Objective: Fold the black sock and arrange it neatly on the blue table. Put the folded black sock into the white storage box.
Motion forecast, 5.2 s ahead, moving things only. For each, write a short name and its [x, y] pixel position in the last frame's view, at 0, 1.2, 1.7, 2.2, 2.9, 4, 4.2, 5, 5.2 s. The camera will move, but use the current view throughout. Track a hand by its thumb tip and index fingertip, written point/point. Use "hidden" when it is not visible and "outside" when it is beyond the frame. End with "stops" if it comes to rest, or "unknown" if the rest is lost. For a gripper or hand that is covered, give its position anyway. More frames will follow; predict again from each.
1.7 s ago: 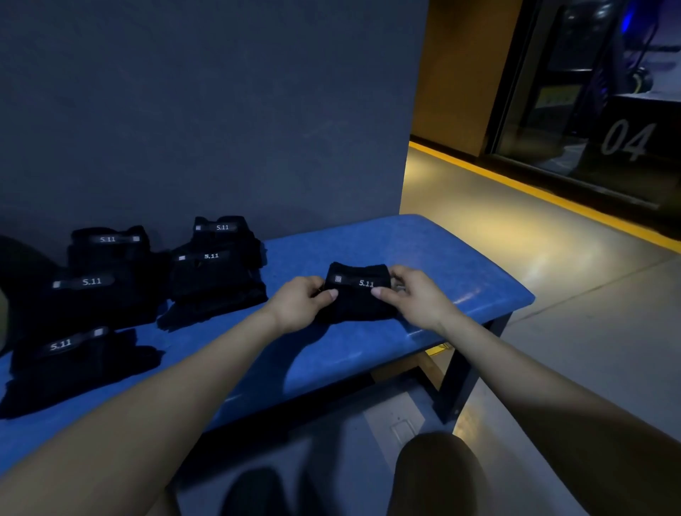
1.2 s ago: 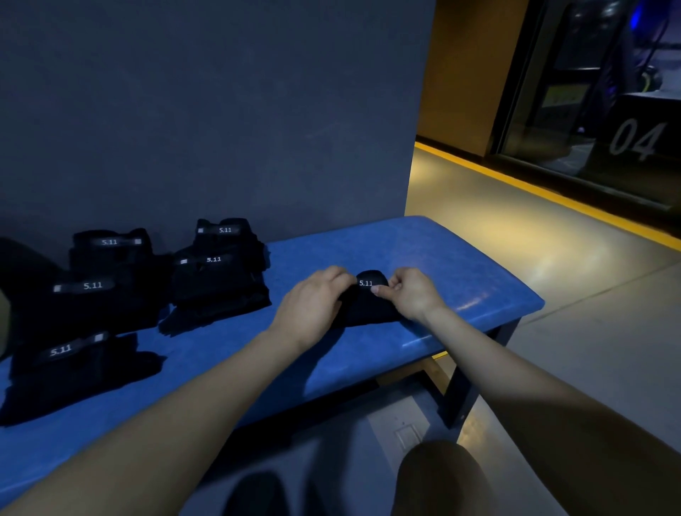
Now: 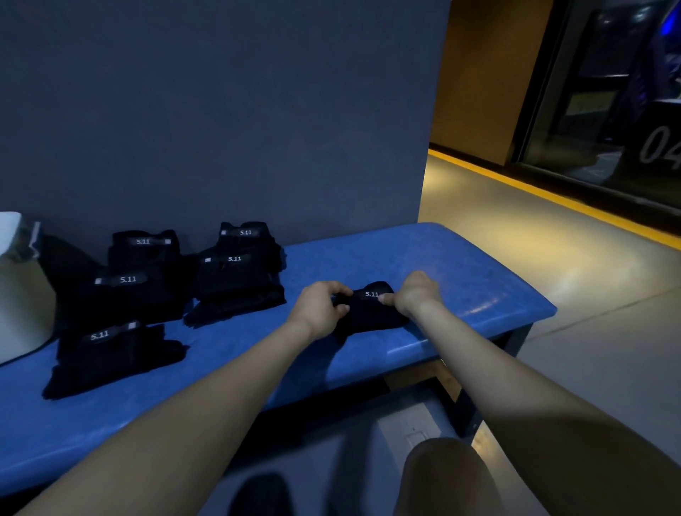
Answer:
black folded sock with 5.11 label: [369, 307] [273, 328] [94, 304] [124, 344] [91, 357] outside outside outside outside
black folded sock with 5.11 label: [109, 359] [109, 359] [109, 359] [109, 359] [80, 388] outside outside hidden hidden
left hand: [344, 304]/[349, 293] [255, 334]/[246, 337] [63, 299]/[41, 315] [91, 345]/[66, 359] [44, 361]/[37, 362] outside outside outside outside
right hand: [379, 294]/[400, 291] [288, 325]/[306, 312] [105, 294]/[133, 285] [128, 328]/[177, 316] [84, 365]/[123, 346] outside outside outside outside

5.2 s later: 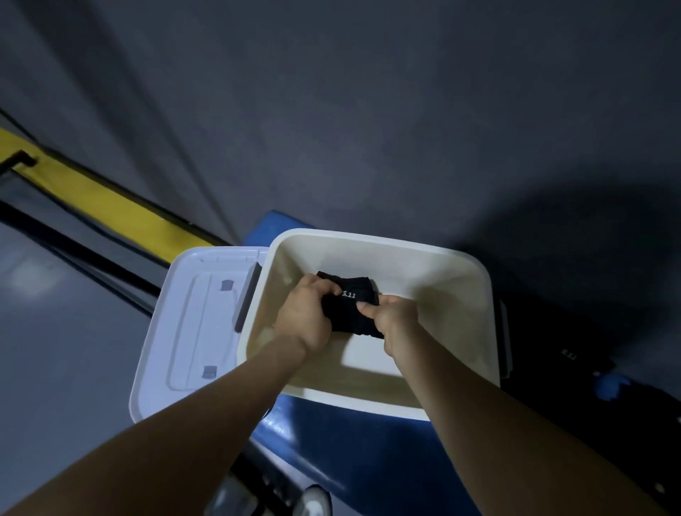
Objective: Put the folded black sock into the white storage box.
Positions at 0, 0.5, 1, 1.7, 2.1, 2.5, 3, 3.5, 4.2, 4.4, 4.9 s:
black folded sock with 5.11 label: [346, 305] [346, 304] [330, 306] [330, 306] [330, 306] [330, 306] [330, 306] [330, 306] [330, 306] [330, 306] [337, 304]
black folded sock with 5.11 label: hidden hidden hidden outside outside outside outside outside [434, 316] stops
left hand: [321, 316]/[341, 291] [326, 315]/[338, 283] [536, 343]/[543, 321] [637, 501]/[624, 461] [617, 501]/[608, 473] [615, 501]/[611, 482] outside outside/[641, 406] [408, 313]/[401, 305] [406, 320]/[400, 311] [357, 340]/[363, 337]
right hand: [352, 305]/[366, 301] [370, 310]/[383, 294] [590, 365]/[584, 345] outside [670, 515]/outside outside outside outside [447, 313]/[445, 312] [453, 316]/[459, 311] [447, 307]/[450, 305]

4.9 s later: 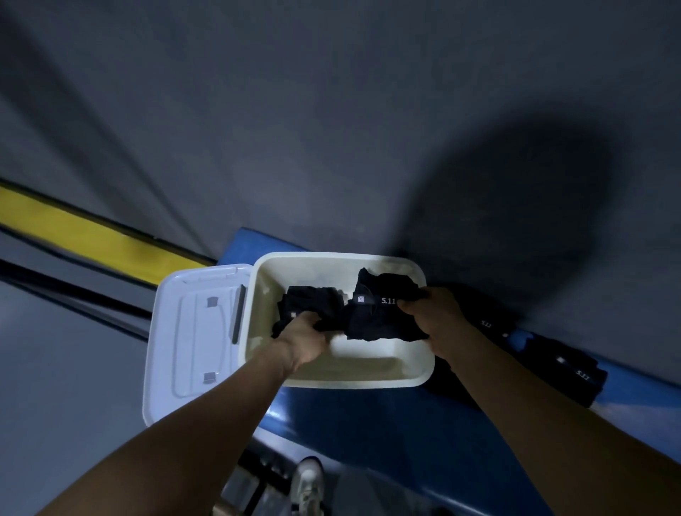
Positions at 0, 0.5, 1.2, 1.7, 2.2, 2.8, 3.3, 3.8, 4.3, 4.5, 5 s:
black folded sock with 5.11 label: [384, 310] [363, 303] [368, 303] [361, 303] [368, 304] [363, 303] [365, 305] stops
left hand: [330, 337]/[334, 333] [325, 313]/[320, 290] [350, 294]/[329, 282] [349, 294]/[327, 284] [319, 311]/[320, 283] [322, 315]/[342, 286] [325, 315]/[336, 290] [312, 325]/[324, 294] [324, 311]/[335, 289] [347, 307]/[357, 286] [516, 358]/[517, 334]
right hand: [394, 304]/[397, 301] [380, 295]/[385, 286] [382, 298]/[391, 275] [368, 306]/[368, 299] [374, 309]/[373, 283] [356, 332]/[353, 297] [344, 314]/[346, 295] [354, 312]/[348, 294] [366, 310]/[347, 283] [387, 304]/[373, 277] [559, 356]/[559, 338]

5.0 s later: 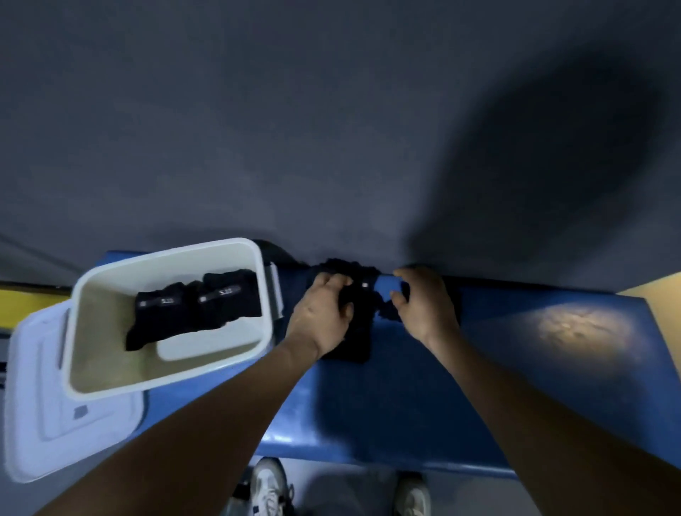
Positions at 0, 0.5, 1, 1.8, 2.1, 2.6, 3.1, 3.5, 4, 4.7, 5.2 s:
black folded sock with 5.11 label: [426, 300] [432, 303] [430, 304] [315, 284] [174, 317] [159, 342] [181, 354] [178, 356] [181, 358] [167, 355] [167, 357]
left hand: [348, 303]/[351, 280] [411, 322]/[414, 292] [409, 317]/[408, 294] [302, 280]/[306, 290] [142, 310]/[167, 315] [140, 327]/[131, 336] [91, 342]/[94, 311] [93, 336]/[113, 306] [162, 315]/[180, 296] [170, 337]/[179, 297] [175, 329]/[179, 297]
right hand: [391, 289]/[396, 272] [437, 296]/[451, 305] [430, 294]/[444, 308] [327, 277]/[323, 271] [169, 308]/[202, 297] [167, 338]/[170, 328] [177, 344]/[211, 330] [173, 351]/[215, 333] [183, 348]/[215, 330] [182, 350]/[195, 338] [205, 340]/[195, 333]

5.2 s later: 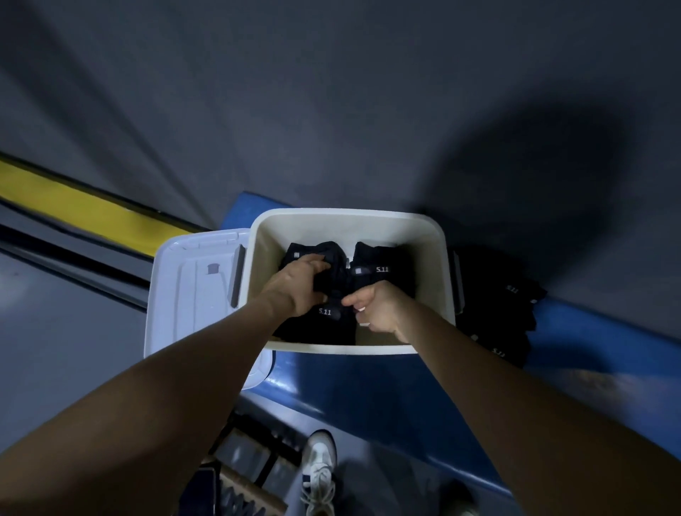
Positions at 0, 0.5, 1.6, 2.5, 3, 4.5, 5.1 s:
black folded sock with 5.11 label: [498, 346] [498, 346] [529, 369] [403, 295] [375, 297] [378, 326] [375, 326]
left hand: [324, 293]/[328, 260] [485, 303]/[498, 285] [508, 365]/[503, 340] [387, 294]/[387, 293] [334, 309]/[334, 294] [346, 323]/[377, 308] [352, 323]/[377, 315]
right hand: [363, 315]/[346, 304] [530, 317]/[519, 311] [535, 356]/[541, 353] [415, 289]/[411, 280] [391, 284]/[395, 284] [392, 318]/[393, 301] [395, 318]/[394, 311]

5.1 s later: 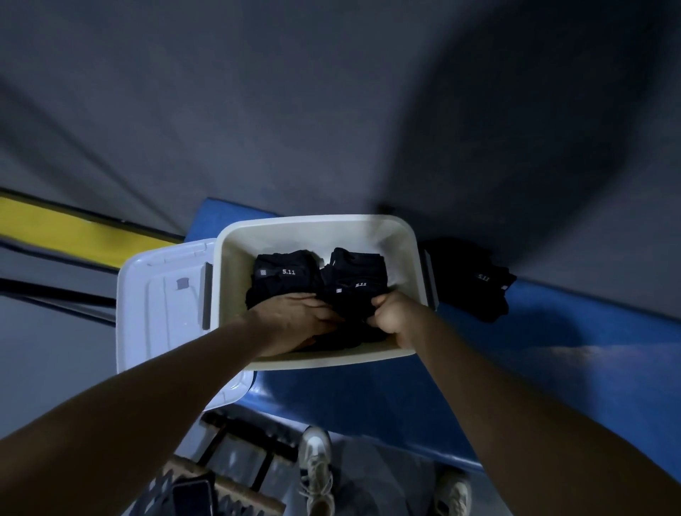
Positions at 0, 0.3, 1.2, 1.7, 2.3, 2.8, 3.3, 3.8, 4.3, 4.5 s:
black folded sock with 5.11 label: [478, 285] [478, 285] [478, 285] [468, 282] [531, 290] [394, 268] [304, 258] [303, 260] [294, 268] [290, 266]
left hand: [329, 329]/[354, 317] [332, 322]/[352, 311] [460, 305]/[467, 268] [454, 303]/[459, 266] [515, 287]/[518, 272] [370, 243]/[363, 264] [285, 249]/[286, 250] [281, 249]/[282, 248] [271, 266]/[254, 272] [277, 279]/[285, 248]
right hand: [373, 318]/[372, 310] [376, 317]/[371, 304] [495, 285]/[507, 288] [469, 270]/[470, 287] [531, 289]/[537, 290] [409, 268]/[408, 265] [315, 258]/[307, 250] [309, 260]/[307, 252] [298, 261]/[315, 255] [299, 261]/[315, 259]

